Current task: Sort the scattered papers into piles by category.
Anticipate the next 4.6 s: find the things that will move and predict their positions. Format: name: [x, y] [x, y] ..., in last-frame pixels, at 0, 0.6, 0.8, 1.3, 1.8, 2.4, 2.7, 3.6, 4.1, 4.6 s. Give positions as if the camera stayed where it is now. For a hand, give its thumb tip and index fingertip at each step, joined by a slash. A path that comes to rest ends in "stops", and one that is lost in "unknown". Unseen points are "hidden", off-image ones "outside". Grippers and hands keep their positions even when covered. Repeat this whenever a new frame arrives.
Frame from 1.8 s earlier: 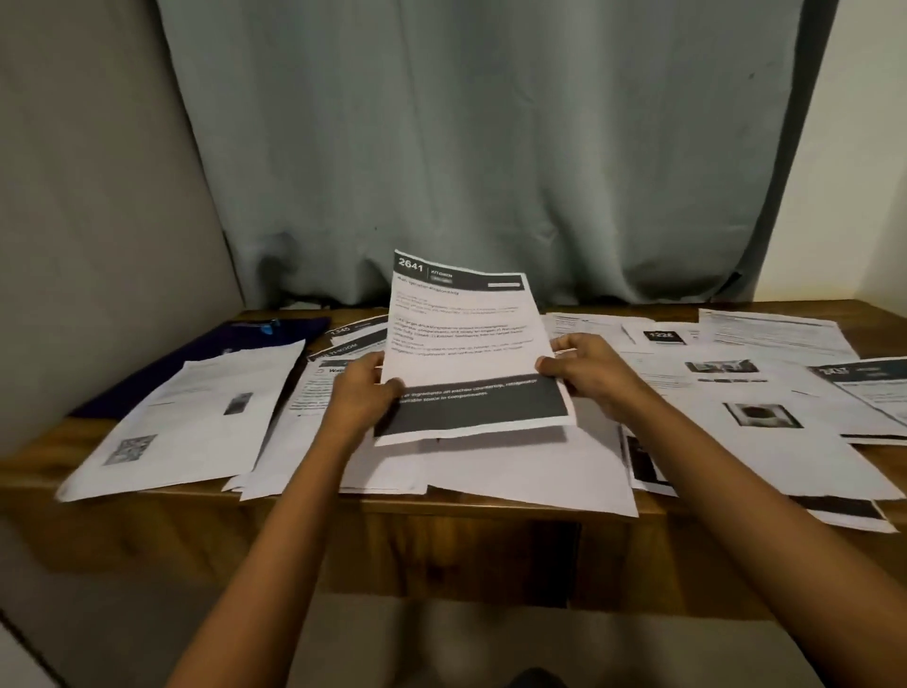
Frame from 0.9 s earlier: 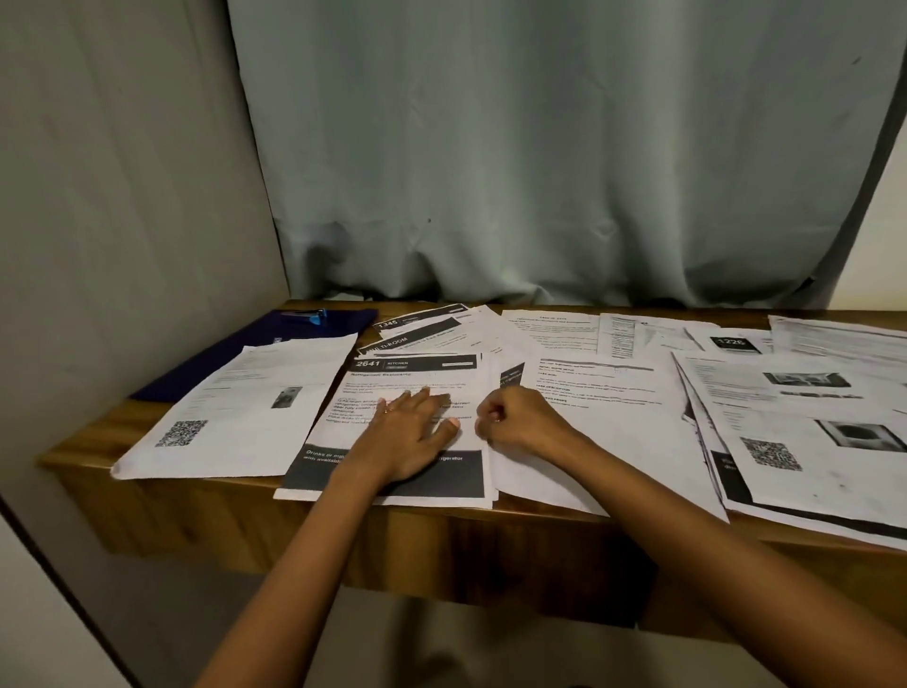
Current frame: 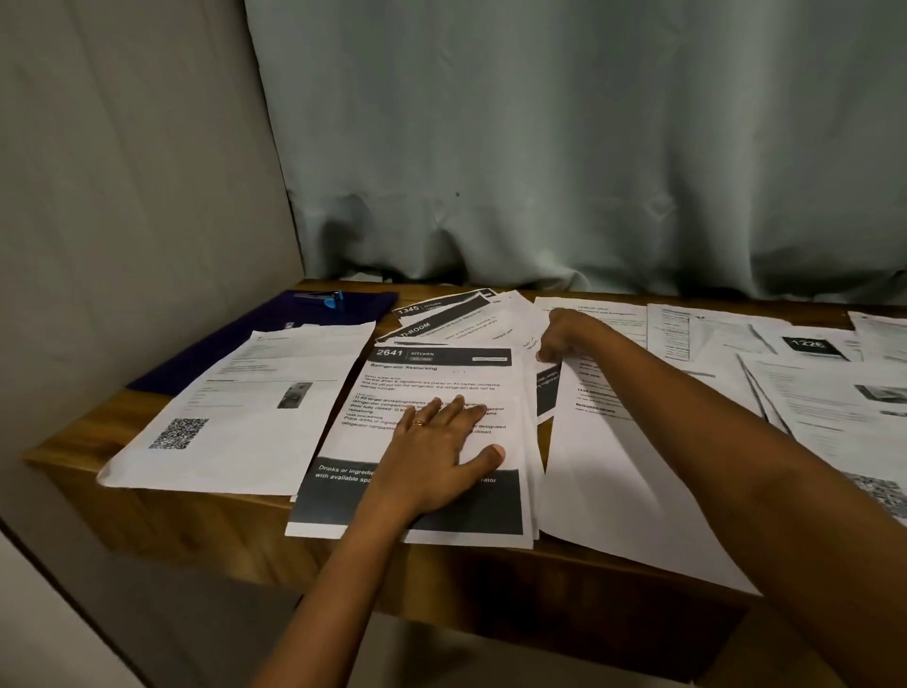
sheet with dark bands headed MULTI-ROOM: [489, 331] [522, 192] [622, 168] [773, 288] [848, 464] outside outside outside outside outside
white text sheet with handwriting: [882, 335] [882, 335] [882, 335] [882, 335] [882, 335] [882, 335] [882, 335] [882, 335] [882, 335] outside
left hand: [497, 446]/[484, 400] [498, 449]/[485, 401] [502, 453]/[487, 403] [605, 482]/[583, 416] [645, 505]/[624, 442] outside/[816, 439] outside outside outside outside
right hand: [543, 356]/[554, 327] [607, 211]/[605, 208] [705, 176]/[704, 181] [816, 334]/[838, 333] [848, 435]/[848, 439] outside outside outside outside outside

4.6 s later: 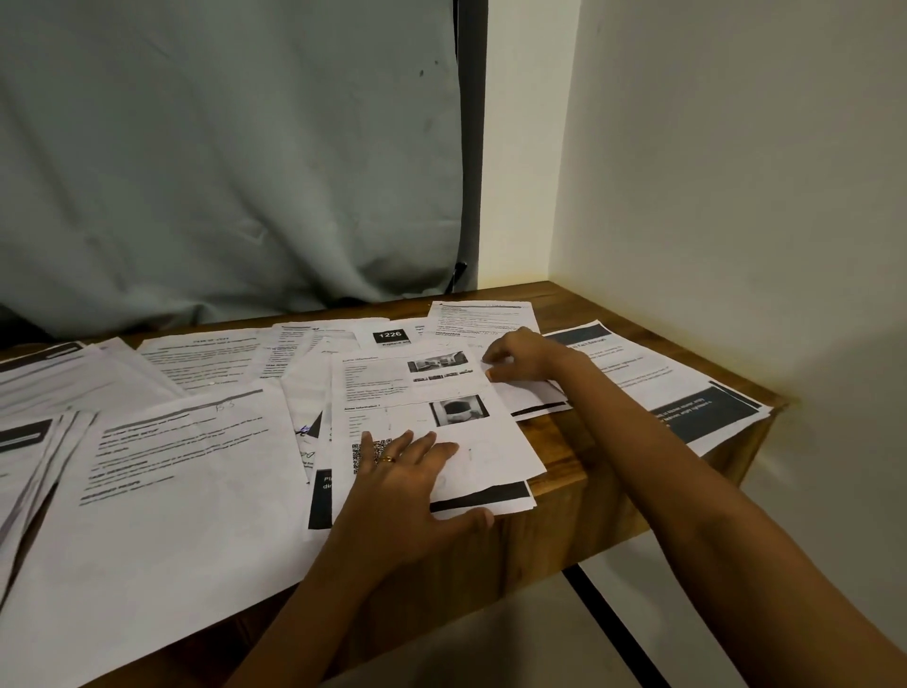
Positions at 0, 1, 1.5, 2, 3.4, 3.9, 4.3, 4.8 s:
white text sheet with handwriting: [482, 326] [410, 271] [197, 513] [175, 497] [139, 532] stops
white text sheet: [527, 394] [527, 394] [527, 394] [527, 394] [493, 358] [501, 355] [486, 281] [429, 397]
left hand: [487, 517]/[458, 432] [421, 427]/[390, 392] outside [94, 566]/[147, 495] [379, 503]/[381, 443] [367, 501]/[380, 440] [371, 500]/[381, 438] [373, 494]/[381, 431]
right hand: [486, 374]/[485, 360] [433, 304]/[432, 288] [233, 540]/[197, 538] [145, 661]/[157, 610] [507, 396]/[522, 385] [527, 353]/[535, 359] [535, 298]/[537, 302] [474, 413]/[479, 417]

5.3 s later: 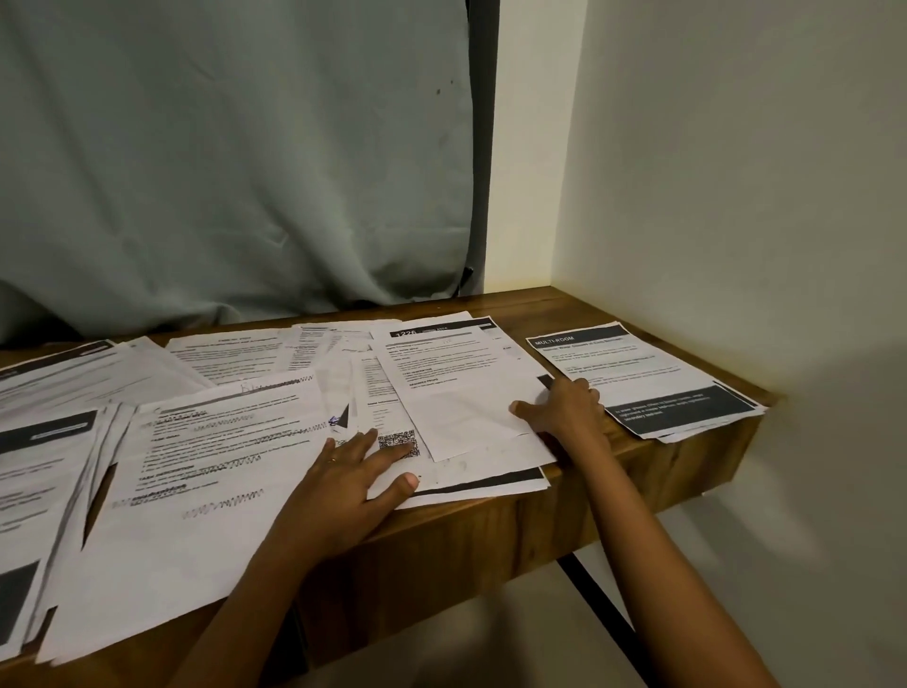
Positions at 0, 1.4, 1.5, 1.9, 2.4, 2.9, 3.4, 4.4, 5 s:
white text sheet: [461, 386] [414, 340] [381, 349] [229, 393] [104, 430] outside outside outside outside
white text sheet: hidden hidden hidden hidden hidden [35, 401] [35, 401] [95, 381] outside
left hand: [410, 480]/[415, 435] [301, 451]/[289, 413] [235, 475]/[230, 440] outside outside outside outside [23, 489]/[26, 460] [24, 490]/[28, 463]
right hand: [510, 402]/[553, 388] [502, 351]/[512, 338] [466, 361]/[478, 346] [333, 392]/[343, 376] [213, 433]/[235, 402] outside/[67, 459] outside/[40, 546] [142, 383]/[185, 371] [139, 315]/[138, 321]

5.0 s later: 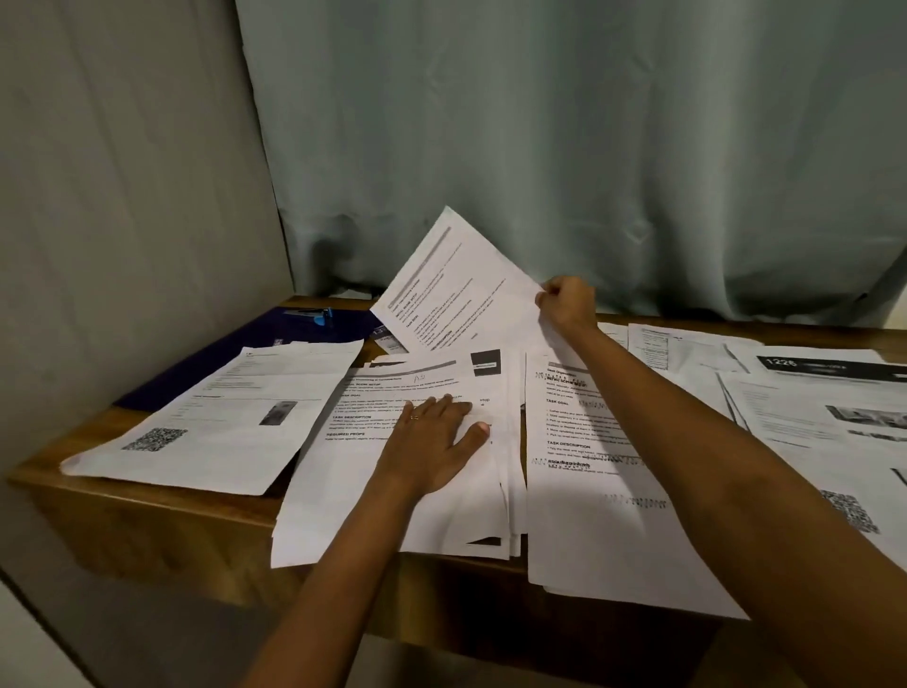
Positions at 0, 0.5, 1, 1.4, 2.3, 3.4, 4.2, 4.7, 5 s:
white text sheet: [461, 291] [489, 223] [352, 320] [277, 419] [239, 418] stops
sheet with dark bands headed 1345: [388, 340] [388, 340] [388, 340] [388, 340] [388, 340] [388, 340] [446, 339] stops
left hand: [480, 423]/[469, 399] [455, 379]/[439, 362] [217, 434]/[189, 419] [171, 432]/[130, 431] [232, 453]/[232, 410] [448, 423]/[435, 394] [467, 443]/[456, 408] stops
right hand: [545, 296]/[541, 301] [573, 222]/[564, 222] [430, 355]/[432, 345] [347, 416]/[352, 400] [320, 415]/[351, 383] [514, 342]/[525, 339] [513, 372]/[545, 353] stops

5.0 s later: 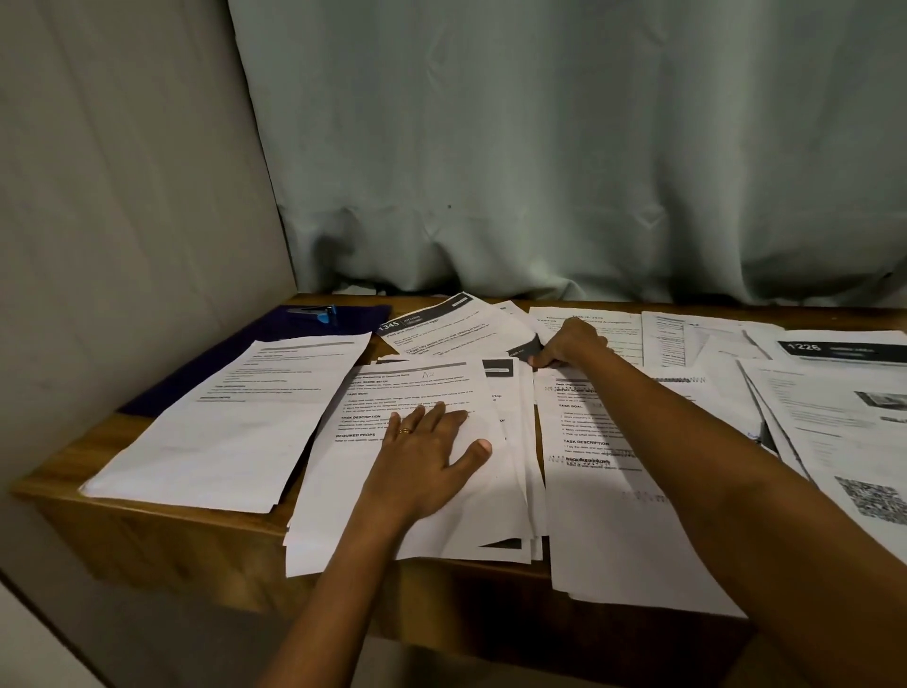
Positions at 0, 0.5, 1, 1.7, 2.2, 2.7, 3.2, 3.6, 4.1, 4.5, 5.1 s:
sheet with dark bands headed 1345: [456, 331] [483, 297] [589, 211] [734, 407] [712, 455] [738, 447] [840, 417] outside outside outside outside
left hand: [483, 440]/[465, 405] [481, 440]/[465, 406] [490, 442]/[468, 410] [597, 446]/[572, 405] [605, 486]/[582, 444] [620, 494]/[591, 441] [671, 482]/[633, 412] outside/[886, 455] outside outside outside
right hand: [524, 362]/[561, 341] [578, 300]/[570, 299] [691, 280]/[701, 266] [816, 472]/[838, 439] [796, 500]/[830, 468] [830, 498]/[834, 459] outside outside outside outside outside

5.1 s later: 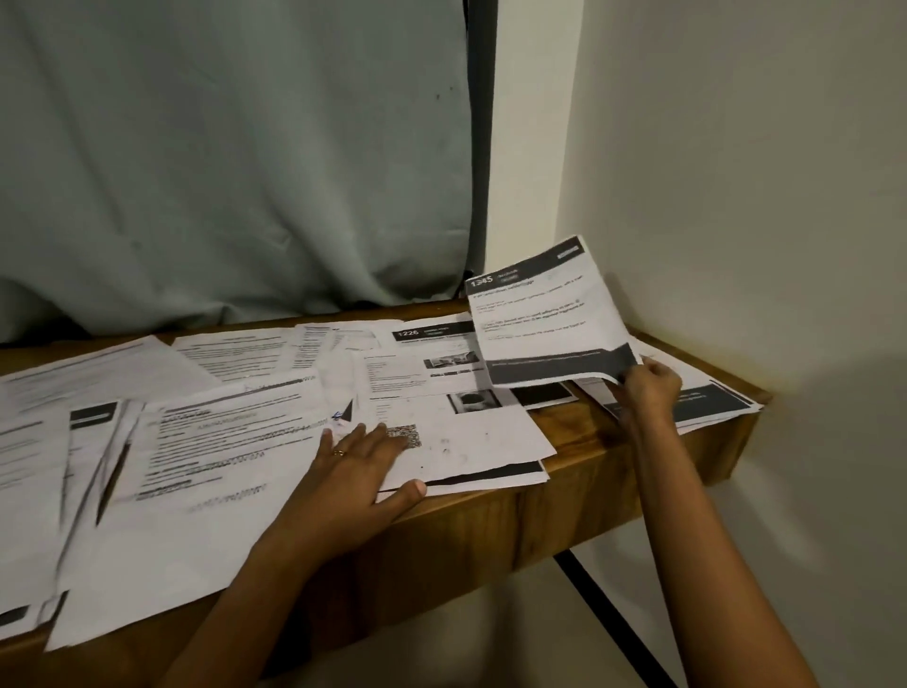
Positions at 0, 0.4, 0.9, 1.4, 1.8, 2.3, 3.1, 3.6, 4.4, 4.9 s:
sheet with dark bands headed 1345: [546, 315] [467, 319] [288, 417] [235, 470] [210, 489] stops
sheet with dark bands headed 1226: [437, 338] [437, 338] [437, 338] [437, 338] [479, 357] [477, 336] [611, 335] [621, 366] stops
left hand: [432, 481]/[413, 426] [287, 473]/[272, 429] [155, 419]/[152, 377] [285, 480]/[273, 441] [385, 461]/[377, 409] [390, 476]/[380, 426] [444, 453]/[429, 409] [441, 452]/[426, 412] [437, 452]/[421, 414] [435, 453]/[419, 418]
right hand: [622, 370]/[629, 359] [540, 372]/[543, 355] [379, 436]/[390, 386] [328, 472]/[338, 436] [518, 377]/[552, 371] [524, 381]/[548, 376] [688, 345]/[694, 345] [552, 385]/[567, 374] [519, 375]/[541, 371] [524, 383]/[539, 373]

